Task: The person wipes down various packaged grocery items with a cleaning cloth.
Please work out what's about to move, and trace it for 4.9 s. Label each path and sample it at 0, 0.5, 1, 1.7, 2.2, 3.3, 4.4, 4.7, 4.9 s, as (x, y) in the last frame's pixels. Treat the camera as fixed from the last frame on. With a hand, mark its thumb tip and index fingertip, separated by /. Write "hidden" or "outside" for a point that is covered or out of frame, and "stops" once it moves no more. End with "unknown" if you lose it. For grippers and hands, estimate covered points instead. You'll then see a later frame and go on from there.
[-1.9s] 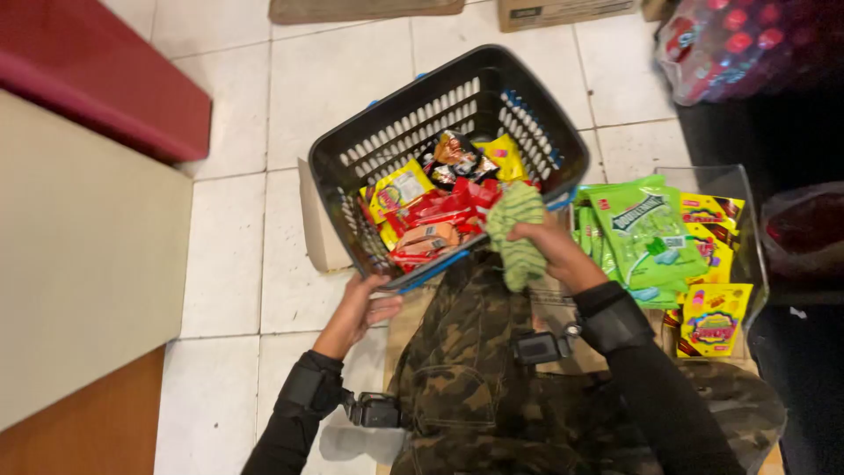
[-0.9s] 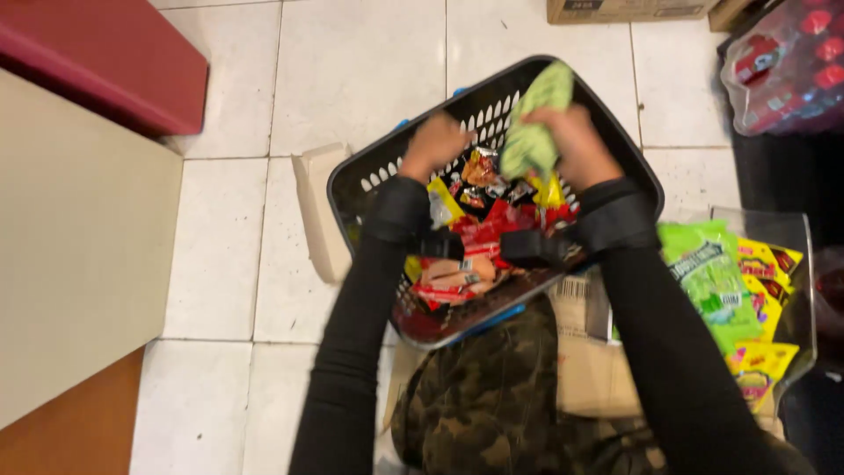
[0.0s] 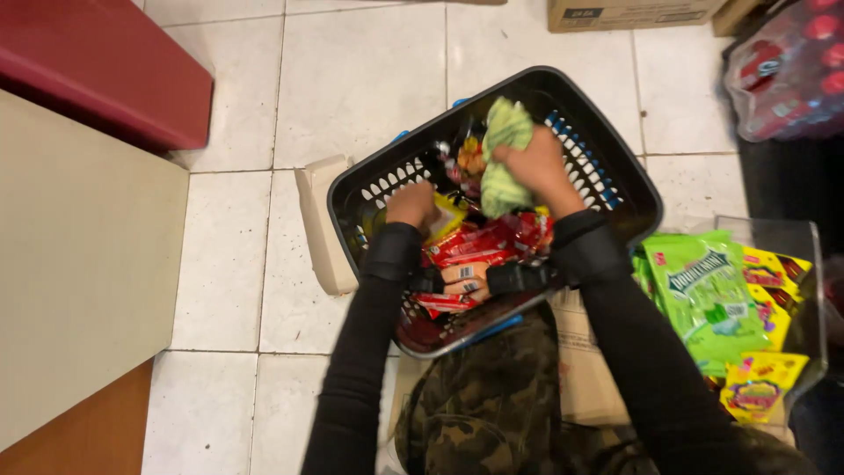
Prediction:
black shopping basket with blue handles: (491, 207) (491, 207) (491, 207) (491, 207) (491, 207) (491, 207) (494, 227) (495, 188) (476, 205)
green striped cleaning cloth: (505, 156) (769, 412) (631, 443) (508, 198) (489, 197) (673, 290) (626, 421) (635, 423) (619, 447)
black Crispy snack packet: (467, 158) (673, 385) (600, 464) (560, 471) stops
yellow candy packet: (444, 216) (578, 383) outside (539, 438) (539, 438) (539, 438) hidden hidden hidden
bunch of yellow candy packets: (539, 184) (539, 184) (539, 184) (539, 184) (463, 195) (586, 258) (588, 399) (588, 392) (630, 421)
dark brown snack packets: hidden (461, 197) (461, 197) (459, 209) (459, 216) (544, 305) (582, 338) stops
left hand: (439, 215)/(425, 199) (565, 339)/(549, 292) (596, 444)/(583, 416) (462, 228)/(446, 194) (457, 237)/(437, 190) (525, 285)/(525, 265) (514, 318)/(484, 287) (500, 272)/(487, 260) (492, 276)/(480, 261)
right hand: (498, 152)/(503, 140) (753, 402)/(752, 364) (618, 430)/(620, 393) (490, 201)/(490, 171) (480, 203)/(490, 167) (681, 304)/(670, 239) (611, 414)/(613, 381) (614, 415)/(607, 394) (601, 439)/(598, 391)

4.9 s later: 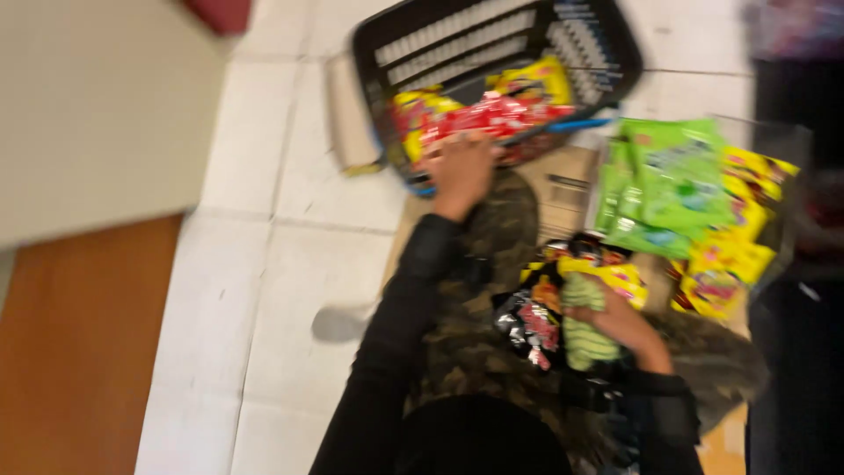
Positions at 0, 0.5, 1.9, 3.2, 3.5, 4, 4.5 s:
black shopping basket with blue handles: (493, 82) (493, 60) (508, 26) stops
green striped cleaning cloth: (587, 321) (571, 320) (650, 304) (616, 267) (630, 250) (691, 257) (666, 275)
black Crispy snack packet: (531, 323) (531, 323) (599, 263) (641, 227) (635, 224) (622, 252) (637, 223)
bunch of yellow candy packets: (600, 278) (602, 274) (577, 239) stops
left hand: (498, 152)/(488, 141) (513, 152)/(503, 129) (595, 260)/(604, 237) (582, 224)/(629, 251) (580, 229)/(613, 247) (596, 241)/(625, 253) (589, 213)/(626, 228)
right hand: (572, 311)/(576, 277) (555, 307)/(572, 271) (634, 287)/(645, 271) (592, 282)/(632, 248) (610, 258)/(658, 233) (675, 250)/(719, 226) (639, 258)/(690, 250)

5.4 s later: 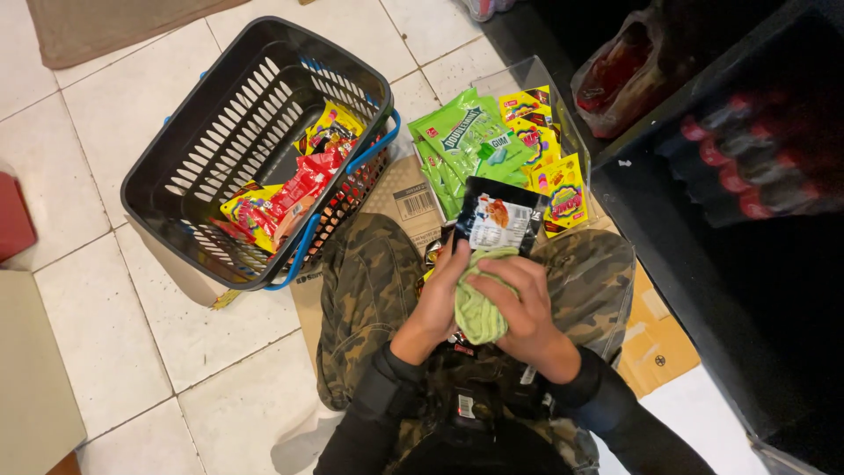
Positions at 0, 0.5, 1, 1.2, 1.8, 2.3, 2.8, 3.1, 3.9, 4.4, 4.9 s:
green striped cleaning cloth: (483, 298) (490, 268) (506, 253) (485, 270) (488, 283) (534, 308) (593, 270) (590, 252) (568, 249) (507, 305) (528, 280)
black Crispy snack packet: (496, 237) (495, 231) (489, 243) (486, 233) (455, 251) (496, 259) (563, 212) (579, 189) (556, 164) stops
black Crispy snack packet: (460, 342) (460, 342) (460, 342) (460, 342) (460, 342) (460, 342) (460, 342) (460, 342) (460, 342) (473, 322) (486, 283)
left hand: (461, 245)/(482, 225) (460, 248)/(484, 231) (463, 254)/(483, 238) (454, 253)/(475, 241) (430, 242)/(469, 236) (458, 256)/(458, 244) (508, 226)/(502, 223) (532, 193)/(524, 185) (489, 245)/(495, 238) (468, 298)/(451, 280) (471, 290)/(465, 274)
right hand: (468, 306)/(472, 275) (492, 279)/(505, 244) (507, 251)/(517, 221) (479, 277)/(488, 249) (479, 304)/(510, 243) (506, 301)/(518, 274) (578, 249)/(590, 239) (598, 221)/(595, 242) (590, 221)/(564, 224) (494, 297)/(485, 291) (515, 280)/(507, 266)

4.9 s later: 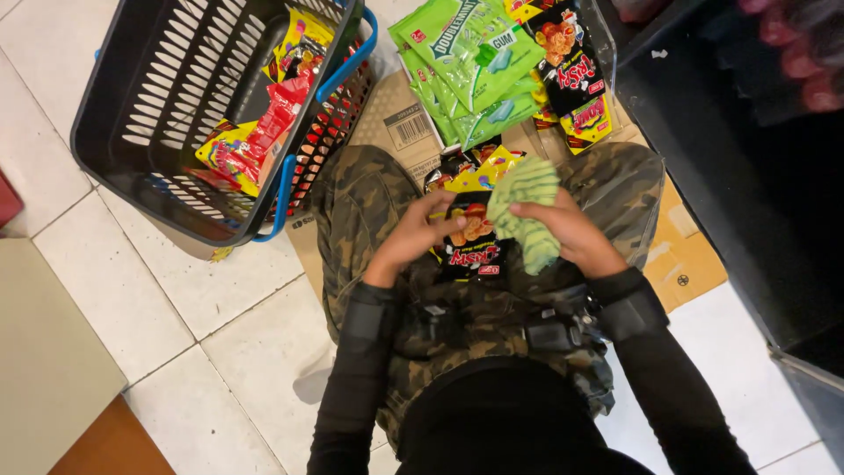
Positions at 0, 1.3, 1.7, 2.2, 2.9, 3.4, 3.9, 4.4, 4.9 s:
green striped cleaning cloth: (526, 208) (489, 207) (480, 214) (496, 195) (575, 200) (472, 264) (501, 205) (478, 218) (466, 256)
black Crispy snack packet: (472, 239) (475, 184) (510, 185) (469, 173) (473, 219) (476, 210) (469, 222) (456, 197) (454, 192)
left hand: (463, 221)/(456, 203) (448, 199)/(497, 180) (466, 206)/(499, 183) (435, 180)/(493, 166) (459, 186)/(451, 151) (440, 182)/(494, 182) (451, 192)/(487, 183) (436, 192)/(478, 182) (421, 185)/(472, 177)
right hand: (511, 210)/(503, 193) (486, 225)/(475, 183) (470, 234)/(470, 188) (508, 209)/(503, 162) (563, 194)/(554, 165) (472, 279)/(461, 246) (483, 205)/(499, 169) (471, 226)/(481, 184) (470, 266)/(449, 244)

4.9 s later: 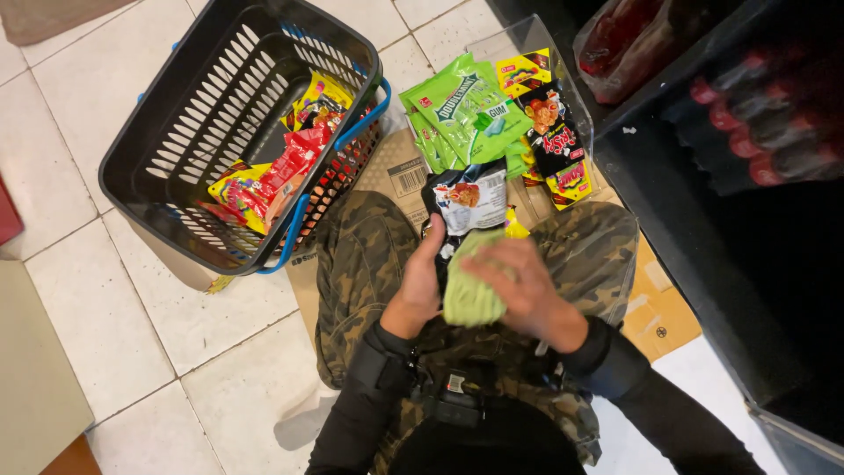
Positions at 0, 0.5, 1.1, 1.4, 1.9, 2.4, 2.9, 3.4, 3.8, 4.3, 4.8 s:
black shopping basket with blue handles: (243, 132) (243, 132) (243, 132) (243, 132) (243, 132) (271, 128) (240, 116) (144, 25) outside outside outside
green striped cleaning cloth: (475, 280) (519, 236) (605, 215) (613, 215) (583, 209) (587, 225) (585, 222) (583, 213) (579, 212) (555, 218) (553, 217)
green Pepero cardboard display box: (187, 269) (187, 269) (187, 269) (187, 269) (187, 269) (187, 269) (187, 269) (187, 269) (187, 269) (141, 217) outside
black Crispy snack packet: (470, 214) (497, 217) (548, 213) (582, 180) (580, 158) stops
left hand: (437, 216)/(482, 213) (482, 211)/(497, 201) (529, 232)/(506, 201) (532, 215)/(523, 200) (445, 221)/(443, 213) (294, 202)/(340, 187) (300, 179)/(319, 170) (221, 105)/(247, 95) (208, 59)/(231, 58) (269, 226)/(263, 233) (197, 105)/(135, 87)
right hand: (478, 292)/(460, 266) (511, 235)/(510, 201) (566, 223)/(576, 198) (601, 193)/(600, 188) (595, 181)/(574, 185) (595, 196)/(577, 198) (590, 195)/(578, 196) (589, 189)/(568, 189) (587, 189)/(551, 201) (559, 191)/(535, 198) (559, 193)/(539, 200)

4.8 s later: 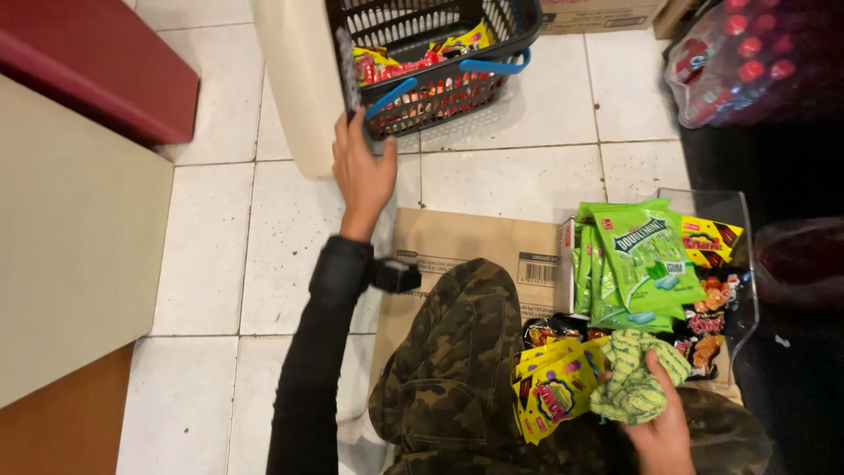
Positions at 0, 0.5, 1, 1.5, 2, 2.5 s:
black shopping basket with blue handles: (435, 55) (435, 55) (411, 27) (398, 22) (425, 37) (427, 44)
green striped cleaning cloth: (637, 376) (653, 385) (652, 409) (641, 388) (618, 395) (742, 384)
green Pepero cardboard display box: (306, 79) (371, 51) (457, 49) stops
left hand: (388, 138)/(355, 107) (432, 101)/(409, 68) (327, 108)/(321, 79) (419, 113)/(405, 102) (472, 87)/(471, 75) (549, 271)/(538, 260)
right hand: (654, 357)/(628, 351) (670, 366)/(647, 355) (674, 385)/(643, 373) (657, 368)/(631, 357) (635, 379)/(614, 371) (752, 368)/(743, 355)

